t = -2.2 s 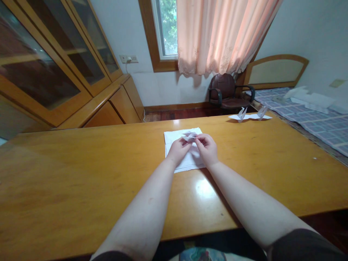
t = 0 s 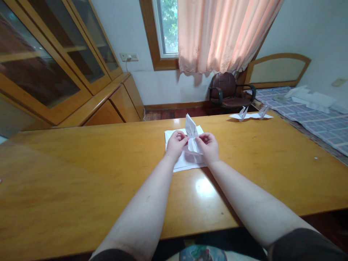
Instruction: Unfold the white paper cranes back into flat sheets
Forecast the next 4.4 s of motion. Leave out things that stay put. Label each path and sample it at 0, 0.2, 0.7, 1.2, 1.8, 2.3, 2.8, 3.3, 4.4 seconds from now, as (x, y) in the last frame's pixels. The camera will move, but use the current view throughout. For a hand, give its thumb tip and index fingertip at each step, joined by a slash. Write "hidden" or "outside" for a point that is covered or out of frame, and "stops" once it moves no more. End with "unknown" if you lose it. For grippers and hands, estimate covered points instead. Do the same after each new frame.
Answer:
white paper crane: (192, 136) (193, 136) (200, 135) (205, 132) (204, 132) (197, 134) (193, 137) (191, 138) (194, 140)
left hand: (190, 138)/(184, 137) (190, 139)/(189, 136) (194, 143)/(194, 136) (195, 142)/(192, 136) (190, 138)/(190, 137) (190, 139)/(188, 135) (190, 138)/(188, 135) (192, 140)/(191, 141) (194, 143)/(193, 145)
right hand: (197, 138)/(200, 137) (197, 138)/(198, 137) (202, 135)/(203, 134) (207, 132)/(208, 136) (206, 132)/(208, 136) (194, 138)/(198, 137) (193, 139)/(193, 140) (194, 140)/(198, 139) (195, 141)/(194, 143)

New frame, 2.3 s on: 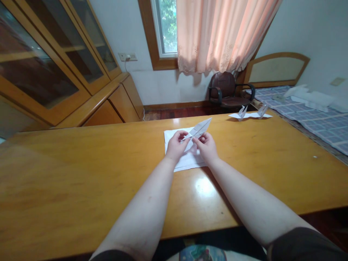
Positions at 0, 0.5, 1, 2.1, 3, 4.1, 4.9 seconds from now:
white paper crane: (196, 133) (192, 137) (190, 138) (193, 140) (192, 140) (194, 141) (195, 139)
left hand: (190, 139)/(187, 135) (190, 138)/(187, 134) (191, 139)/(191, 141) (193, 143)/(193, 144) (190, 139)/(191, 139) (189, 138)/(190, 142) (191, 140)/(189, 142)

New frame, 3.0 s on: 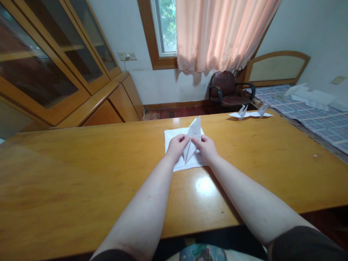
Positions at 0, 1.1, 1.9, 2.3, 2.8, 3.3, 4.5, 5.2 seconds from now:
right hand: (193, 138)/(193, 140) (194, 137)/(193, 138) (196, 136)/(195, 137) (195, 137)/(199, 134) (196, 137)/(196, 138) (192, 139)/(193, 139) stops

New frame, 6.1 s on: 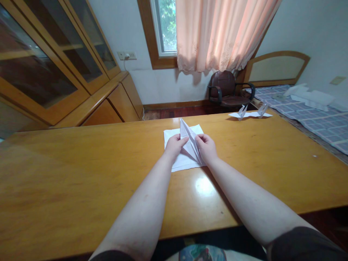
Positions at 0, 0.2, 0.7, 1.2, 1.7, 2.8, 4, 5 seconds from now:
left hand: (189, 138)/(189, 138) (189, 137)/(189, 138) (189, 137)/(189, 135) (189, 137)/(190, 137) (186, 137)/(184, 137) (182, 138)/(182, 134) (191, 142)/(189, 130) (186, 140)/(186, 135)

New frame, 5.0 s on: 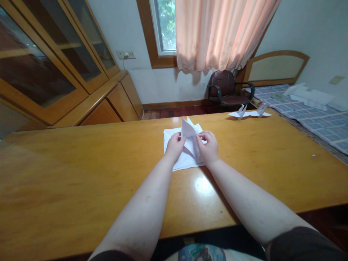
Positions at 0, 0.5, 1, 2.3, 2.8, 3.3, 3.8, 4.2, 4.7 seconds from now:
white paper crane: (190, 138) (190, 140) (190, 139) (187, 139) (196, 133) (192, 132) stops
left hand: (185, 139)/(186, 134) (183, 136)/(183, 136) (184, 136)/(184, 136) (179, 134)/(179, 133) (186, 136)/(181, 129) (186, 137)/(185, 132) (188, 141)/(185, 129) stops
right hand: (198, 137)/(197, 139) (199, 136)/(198, 136) (198, 141)/(196, 138) (198, 135)/(197, 134) (202, 133)/(202, 133) (197, 138)/(193, 142) (197, 139)/(194, 139) (197, 138)/(195, 138) (199, 135)/(198, 137)

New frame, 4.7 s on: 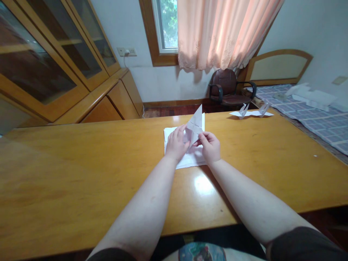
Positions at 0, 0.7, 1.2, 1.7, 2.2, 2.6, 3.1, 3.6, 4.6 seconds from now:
white paper crane: (195, 129) (193, 134) (189, 131) (188, 135) (193, 140) (196, 138) (198, 138) (194, 138) (182, 134)
left hand: (189, 141)/(187, 126) (188, 138)/(188, 128) (182, 134)/(183, 133) (179, 136)/(181, 129) (184, 138)/(186, 132) (189, 139)/(191, 134) (191, 141)/(193, 135) (187, 137)/(188, 133) (169, 133)/(168, 128)
right hand: (200, 133)/(200, 136) (200, 133)/(199, 136) (193, 138)/(193, 140) (198, 135)/(198, 137) (203, 133)/(204, 132) (196, 136)/(202, 131) (197, 136)/(198, 134) (201, 135)/(200, 132) (200, 140)/(195, 138)

